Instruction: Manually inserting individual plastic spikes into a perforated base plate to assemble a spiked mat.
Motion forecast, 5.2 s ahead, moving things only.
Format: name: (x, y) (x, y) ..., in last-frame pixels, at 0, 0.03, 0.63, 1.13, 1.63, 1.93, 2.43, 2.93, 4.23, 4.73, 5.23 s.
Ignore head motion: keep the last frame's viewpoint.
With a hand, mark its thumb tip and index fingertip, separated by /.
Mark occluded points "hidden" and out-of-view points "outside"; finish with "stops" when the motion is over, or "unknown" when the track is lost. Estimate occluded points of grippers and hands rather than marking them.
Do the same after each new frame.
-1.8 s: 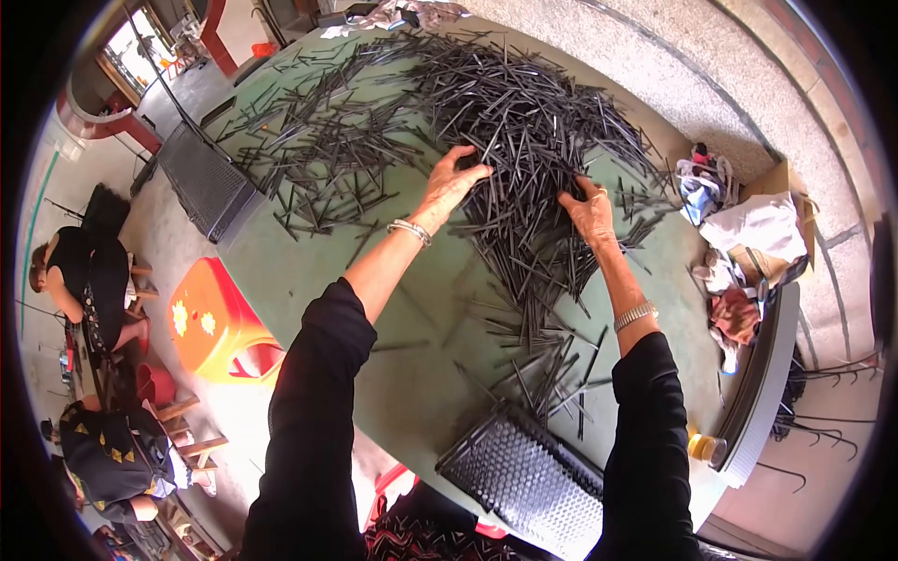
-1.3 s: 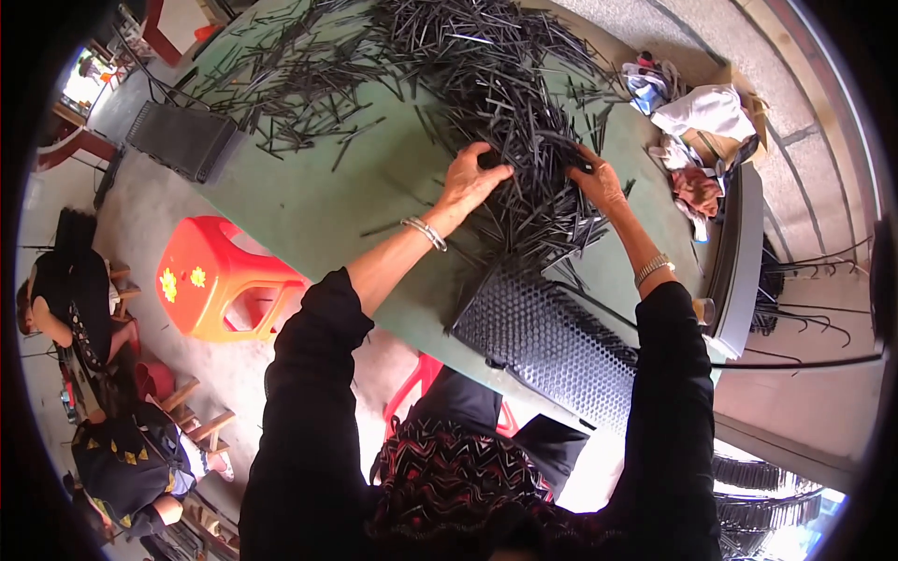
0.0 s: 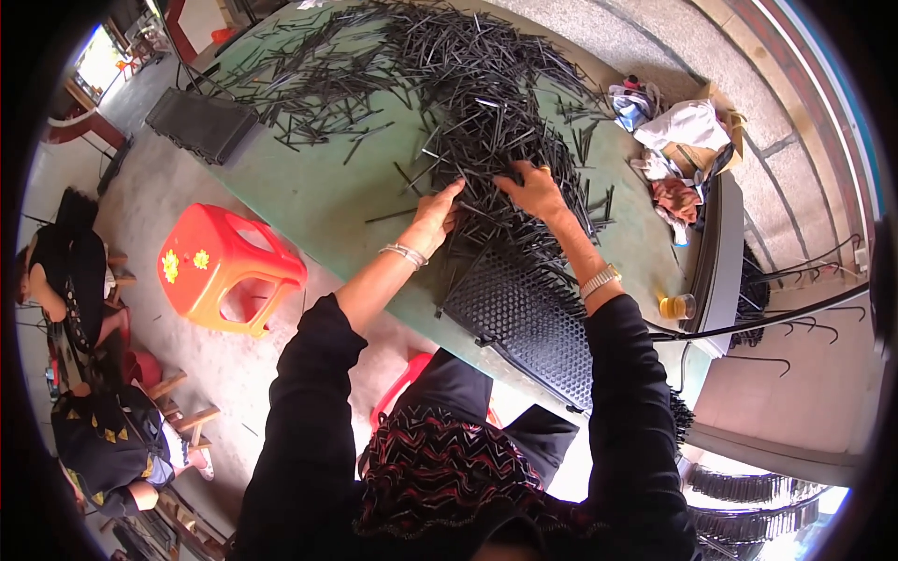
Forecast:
bundle of black plastic spikes: (485, 199) (485, 200) (497, 201) (503, 169) (517, 151) (510, 146) (505, 140) (498, 141) (450, 173) (447, 190) (451, 199)
left hand: (461, 179)/(463, 189) (461, 178)/(464, 187) (478, 192)/(481, 192) (502, 141)/(509, 152) (509, 119)/(517, 120) (506, 116)/(526, 123) (479, 99)/(499, 111) (474, 95)/(488, 105) (452, 191)/(437, 172) (463, 207)/(438, 173) (462, 220)/(448, 193)
right hand: (494, 180)/(513, 166) (496, 176)/(517, 164) (496, 183)/(510, 176) (499, 177)/(514, 152) (530, 131)/(542, 108) (521, 144)/(524, 122) (511, 167)/(530, 144) (522, 167)/(520, 184) (406, 192)/(453, 161) (426, 175)/(440, 160) (434, 169)/(435, 170)

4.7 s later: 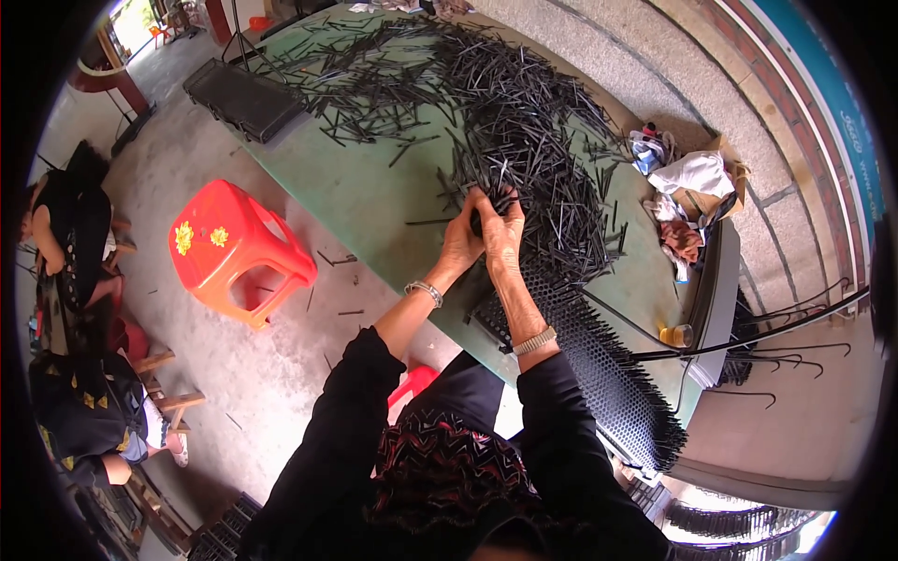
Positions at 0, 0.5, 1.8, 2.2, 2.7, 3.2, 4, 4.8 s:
bundle of black plastic spikes: (490, 205) (490, 215) (479, 194) (476, 188) (474, 203) (470, 212) (565, 312) (551, 398)
left hand: (499, 223)/(480, 189) (494, 236)/(484, 210) (502, 195)/(507, 190) (495, 203)/(493, 190) (488, 226)/(472, 196) (485, 233)/(468, 207) (584, 321)/(583, 323) (566, 408)/(566, 404)
right hand: (477, 187)/(489, 176) (483, 183)/(482, 185) (528, 146)/(513, 161) (498, 156)/(488, 161) (502, 168)/(478, 171) (488, 188)/(475, 182) (613, 293)/(596, 278) (625, 333)/(627, 327)

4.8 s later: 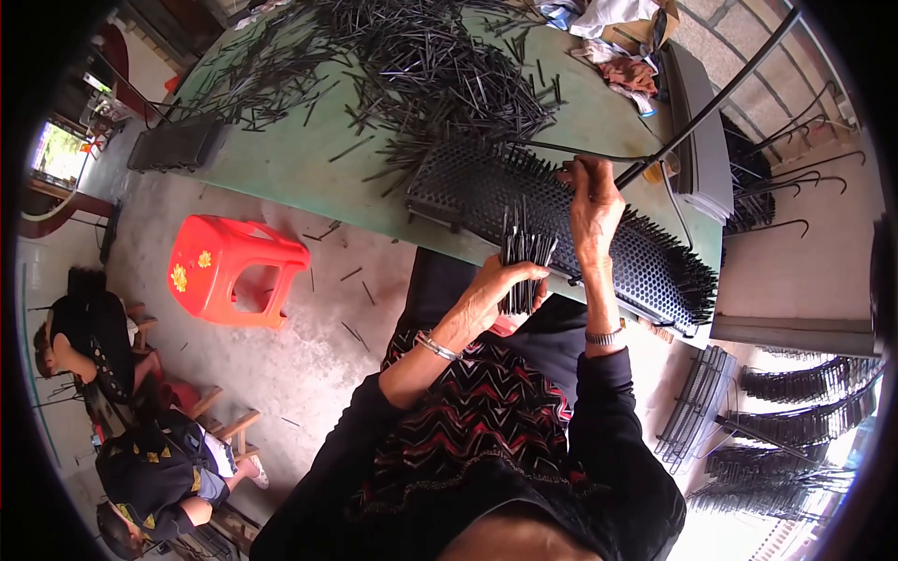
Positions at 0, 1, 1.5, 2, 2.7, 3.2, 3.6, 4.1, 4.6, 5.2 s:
bundle of black plastic spikes: (523, 264) (528, 266) (534, 268) (533, 266) (536, 269) (535, 270) (535, 271) (537, 274) (545, 270) (544, 276)
left hand: (543, 269)/(546, 267) (544, 271)/(547, 274) (550, 276)/(554, 275) (554, 273)/(552, 277) (556, 278)/(554, 280) (556, 278)/(551, 283) (556, 279)/(552, 283) (557, 283)/(553, 284) stops
right hand: (579, 167)/(579, 160) (560, 169)/(560, 161) (554, 207)/(551, 198) (581, 169)/(584, 163) (555, 179)/(555, 166) (586, 187)/(584, 184) (585, 172)/(587, 168) (560, 200)/(561, 192) (599, 178)/(601, 173) (563, 212)/(564, 203)

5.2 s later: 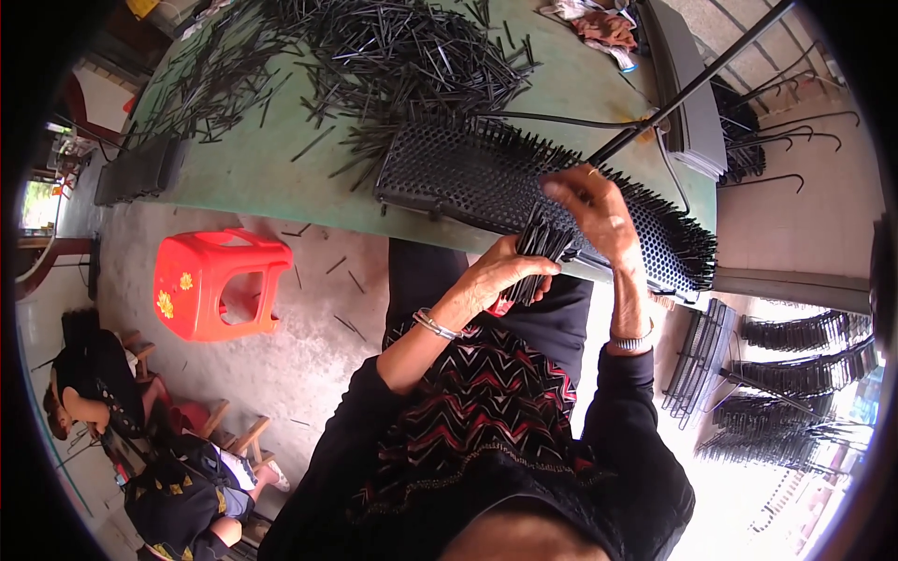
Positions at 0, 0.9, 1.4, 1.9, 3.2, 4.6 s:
bundle of black plastic spikes: (535, 258) (531, 251) (524, 244) (526, 243) stops
left hand: (557, 267)/(553, 265) (550, 247)/(554, 251) (542, 238)/(548, 243) (543, 234)/(549, 245) (549, 232)/(552, 236) (552, 230)/(557, 235)
right hand: (549, 188)/(550, 177) (563, 167)/(566, 158) (593, 194)/(590, 193) (564, 165)/(568, 161) (569, 202)/(569, 203) (626, 177)/(622, 173)

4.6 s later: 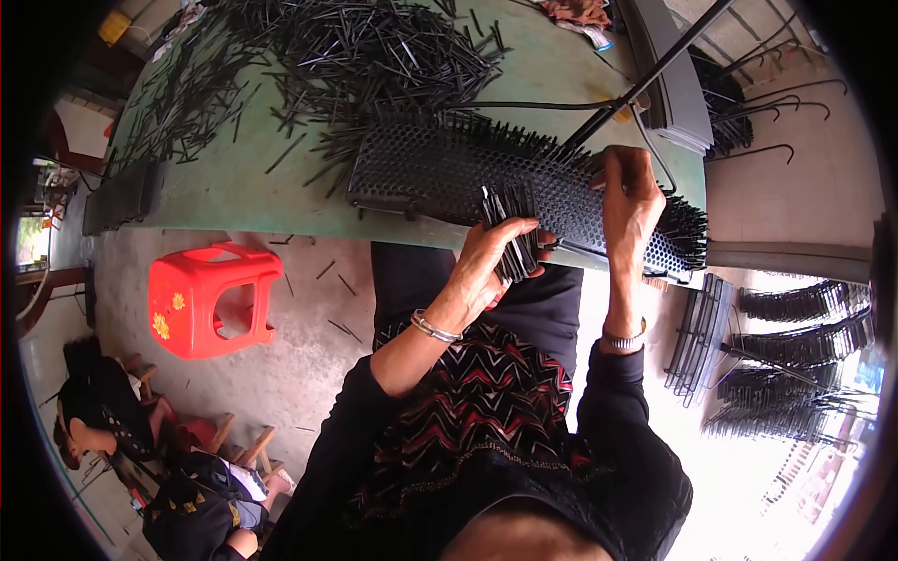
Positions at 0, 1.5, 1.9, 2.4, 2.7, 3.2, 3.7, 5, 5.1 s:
bundle of black plastic spikes: (512, 233) (521, 237) (528, 238) (527, 237) (530, 241) stops
single black plastic spike: hidden hidden hidden (560, 229) (597, 167) hidden hidden hidden hidden
left hand: (532, 219)/(537, 224) (541, 222)/(546, 228) (548, 226)/(553, 230) (548, 224)/(554, 229) (547, 224)/(555, 229) (551, 230)/(555, 236) (548, 231)/(554, 235) (561, 234)/(563, 236) (556, 233)/(559, 233)
right hand: (606, 158)/(601, 155) (579, 152)/(580, 144) (562, 201)/(559, 191) (580, 198)/(573, 194) (612, 154)/(613, 148) (607, 148)/(606, 143) (586, 159)/(586, 150) (584, 215)/(579, 209) (597, 207)/(593, 200)

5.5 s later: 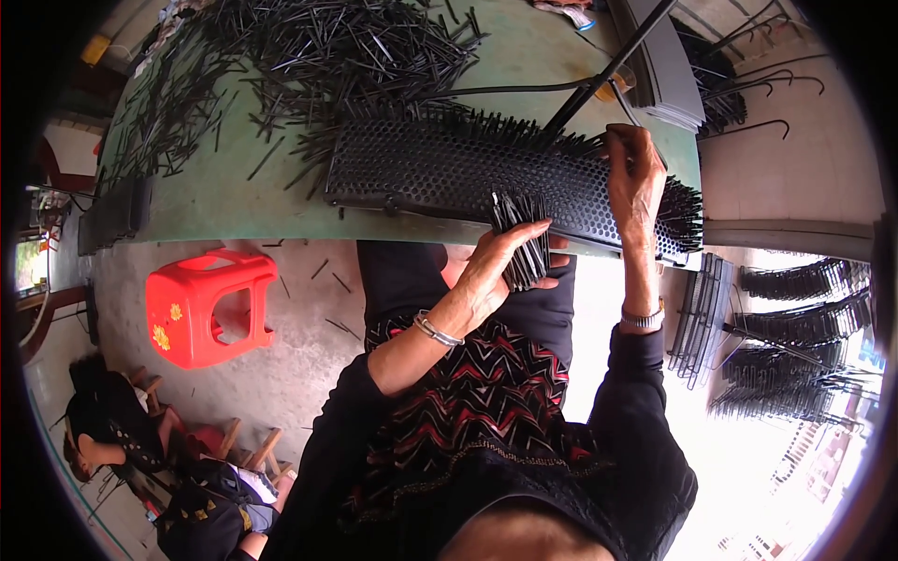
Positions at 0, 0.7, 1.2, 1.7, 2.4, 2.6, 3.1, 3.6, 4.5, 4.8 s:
left hand: (537, 223)/(552, 224) (540, 225)/(547, 231) (541, 227)/(547, 234) (539, 228)/(545, 235) (547, 227)/(550, 235) (548, 227)/(551, 234) (547, 226)/(551, 232) (547, 224)/(553, 230) (554, 224)/(563, 228) (558, 228)/(563, 234)
right hand: (615, 137)/(614, 130) (598, 144)/(600, 136) (603, 142)/(604, 134) (608, 145)/(607, 140) (585, 147)/(583, 138) (592, 143)/(593, 135) (590, 144)/(593, 138) (595, 153)/(607, 140) (643, 151)/(636, 145) (631, 145)/(628, 139)

